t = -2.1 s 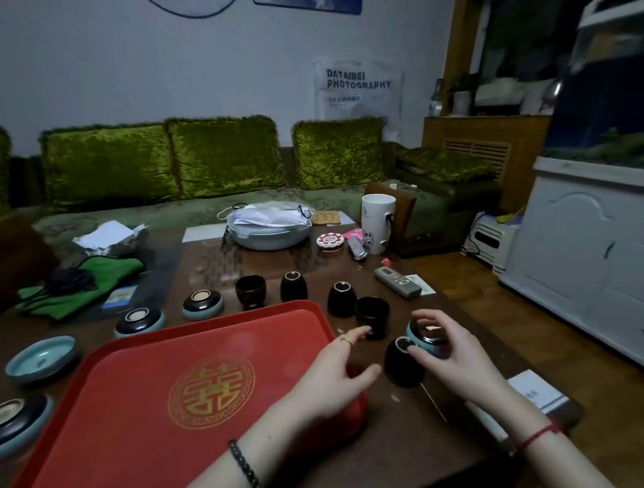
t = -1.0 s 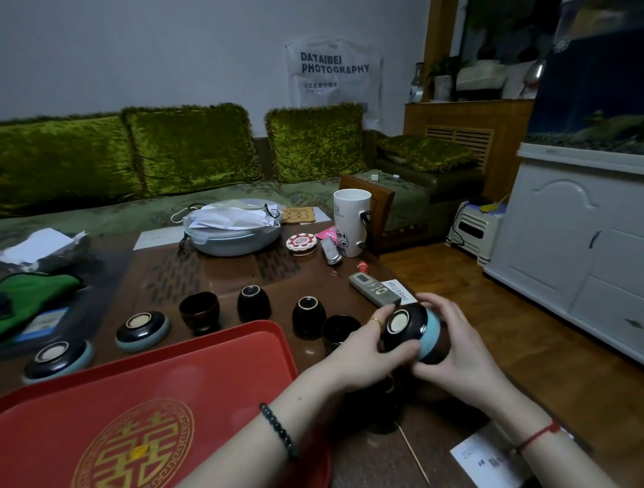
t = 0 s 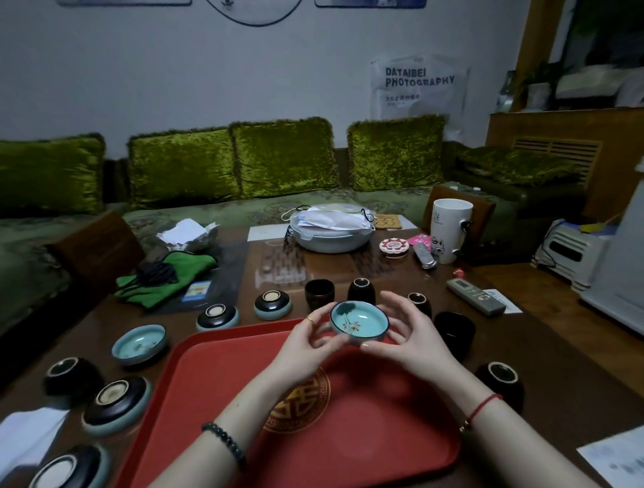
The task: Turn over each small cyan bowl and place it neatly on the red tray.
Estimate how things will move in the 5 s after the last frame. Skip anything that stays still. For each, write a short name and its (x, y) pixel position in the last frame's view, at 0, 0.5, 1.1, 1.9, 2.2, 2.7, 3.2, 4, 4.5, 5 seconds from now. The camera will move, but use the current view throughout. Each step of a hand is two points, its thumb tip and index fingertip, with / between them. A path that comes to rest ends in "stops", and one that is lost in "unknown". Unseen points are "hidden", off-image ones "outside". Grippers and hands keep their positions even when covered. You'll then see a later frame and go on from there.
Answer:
small cyan and black bowl: (68, 470) (68, 470) (68, 470) (68, 470) (68, 470) (68, 470) outside (132, 424) (279, 382) (358, 368)
left hand: (346, 338)/(342, 305) (356, 346)/(342, 313) (360, 342)/(346, 309) (245, 371)/(232, 317) (133, 408)/(117, 348) outside/(39, 432) outside/(48, 443) (64, 439)/(138, 420) (280, 430)/(265, 353) (359, 404)/(341, 341)
right hand: (361, 353)/(374, 298) (364, 354)/(376, 315) (366, 346)/(375, 307) (294, 359)/(293, 313) (204, 393)/(204, 339) (76, 483)/(86, 407) outside/(65, 442) (167, 408)/(127, 404) (293, 376)/(283, 354) (367, 404)/(366, 337)

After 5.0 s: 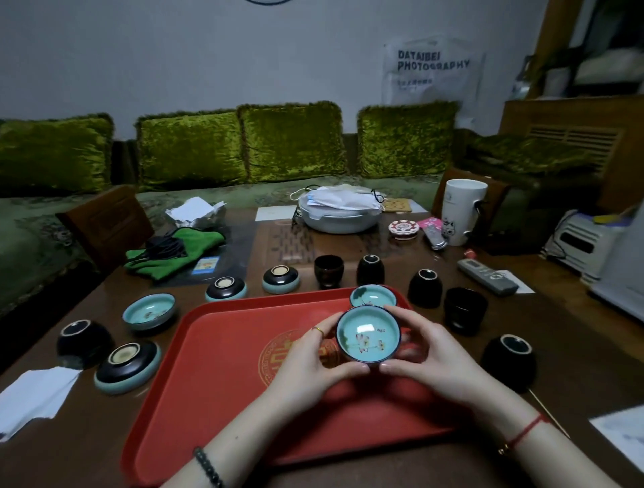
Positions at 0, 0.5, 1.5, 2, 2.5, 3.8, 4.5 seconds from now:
small cyan and black bowl: (368, 335) (391, 346) (395, 340) stops
small cyan and black bowl: (127, 366) (127, 366) (127, 366) (127, 366) (127, 366) (114, 360) (256, 348)
left hand: (368, 369)/(351, 308) (394, 372)/(376, 322) (395, 360)/(370, 310) (291, 351)/(271, 301) (136, 372)/(112, 331) (122, 385)/(102, 343) (234, 343)/(243, 332)
right hand: (376, 369)/(376, 304) (397, 373)/(403, 317) (400, 365)/(407, 315) (341, 349)/(346, 295) (175, 370)/(183, 314) (116, 385)/(116, 330) (273, 351)/(267, 329)

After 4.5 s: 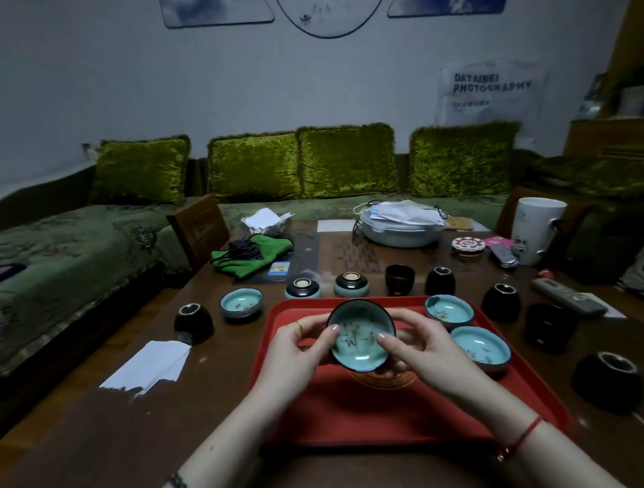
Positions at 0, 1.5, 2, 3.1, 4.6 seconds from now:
small cyan and black bowl: (360, 335) (514, 399) stops
small cyan and black bowl: (241, 304) (241, 304) (241, 304) (241, 304) (381, 287)
left hand: (338, 329)/(347, 321) (528, 428)/(499, 374) (475, 402)/(443, 343) (251, 317)/(218, 291) (373, 304)/(360, 269)
right hand: (374, 340)/(367, 320) (538, 436)/(520, 361) (508, 404)/(496, 336) (249, 314)/(252, 278) (388, 307)/(387, 263)

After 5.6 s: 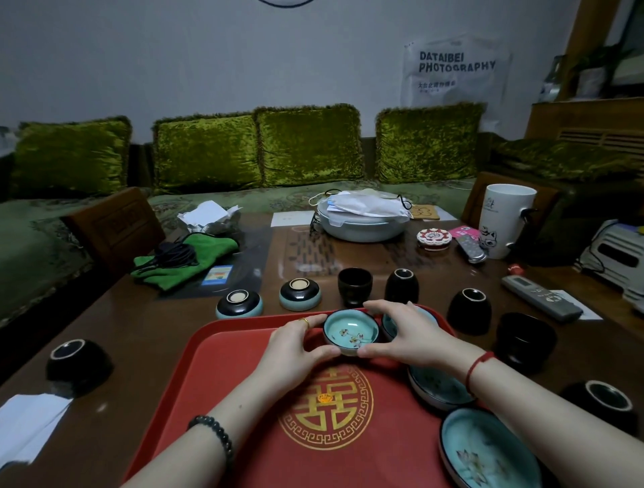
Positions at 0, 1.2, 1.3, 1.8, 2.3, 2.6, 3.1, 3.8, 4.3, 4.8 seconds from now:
small cyan and black bowl: (240, 304) (240, 304) (240, 304) (241, 305) (238, 283) (247, 273) (293, 311) (353, 366) (367, 381) (369, 378)
left hand: (342, 347)/(329, 308) (217, 311)/(211, 286) (212, 309)/(211, 288) (231, 317)/(230, 287) (224, 292)/(224, 266) (226, 279)/(232, 255) (273, 335)/(270, 287) (346, 413)/(336, 347) (366, 420)/(348, 355) (369, 417)/(347, 347)
right hand: (352, 349)/(358, 297) (261, 304)/(262, 271) (255, 303)/(254, 272) (246, 316)/(242, 282) (242, 292)/(240, 265) (253, 277)/(249, 259) (309, 290)/(297, 295) (365, 403)/(364, 327) (382, 412)/(377, 340) (384, 412)/(376, 339)

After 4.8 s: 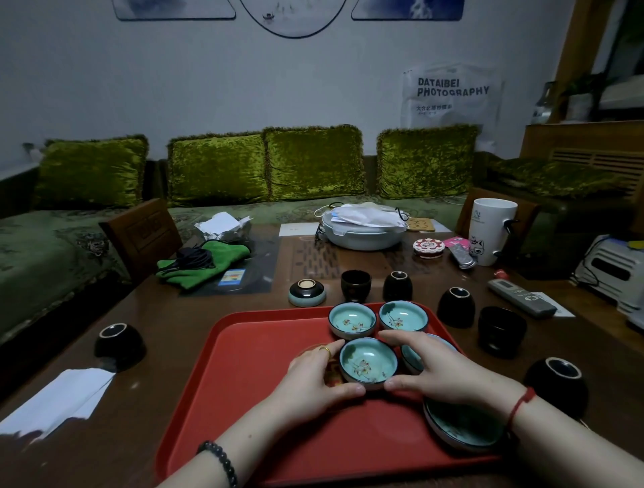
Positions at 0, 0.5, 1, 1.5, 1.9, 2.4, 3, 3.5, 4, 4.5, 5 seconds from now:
small cyan and black bowl: (307, 293) (307, 293) (307, 293) (304, 292) (301, 280) (316, 290) (342, 350) (366, 386) (388, 421) (387, 422) (385, 414)
left hand: (366, 387)/(348, 333) (328, 338)/(315, 298) (298, 298)/(285, 273) (299, 304)/(293, 283) (298, 293)/(292, 268) (309, 307)/(306, 272) (322, 345)/(333, 339) (351, 430)/(345, 360) (381, 454)/(369, 382) (383, 454)/(369, 389) (421, 415)/(393, 333)
right hand: (378, 382)/(373, 324) (346, 328)/(340, 284) (309, 296)/(305, 264) (303, 309)/(301, 276) (299, 296)/(298, 268) (310, 308)/(310, 274) (359, 335)/(348, 332) (375, 429)/(377, 344) (403, 466)/(395, 370) (403, 462)/(392, 374) (455, 422)/(434, 346)

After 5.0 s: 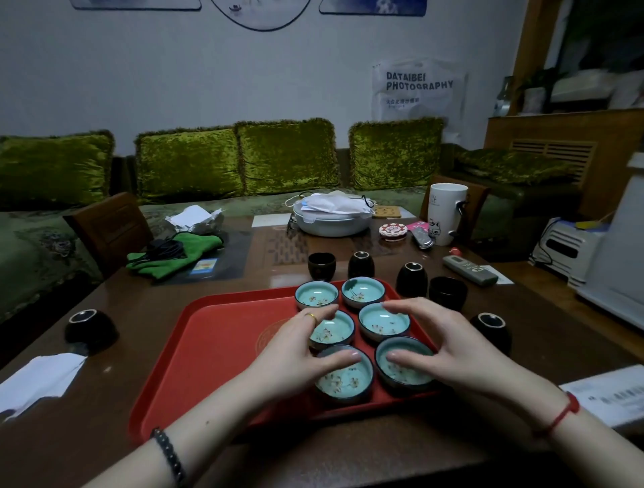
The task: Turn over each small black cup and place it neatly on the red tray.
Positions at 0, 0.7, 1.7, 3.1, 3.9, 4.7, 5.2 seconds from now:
small black cup: (489, 332) (489, 332) (482, 310) (262, 259) (267, 296) (255, 303) (255, 303)
left hand: (363, 358)/(345, 298) (480, 335)/(461, 295) (491, 319)/(466, 291) (263, 275)/(251, 248) (268, 312)/(258, 287) (175, 291)/(160, 256) (100, 337)/(77, 298)
right hand: (388, 360)/(375, 302) (494, 353)/(499, 297) (482, 338)/(489, 291) (267, 271)/(276, 242) (269, 308)/(277, 281) (203, 303)/(209, 257) (105, 330)/(114, 291)

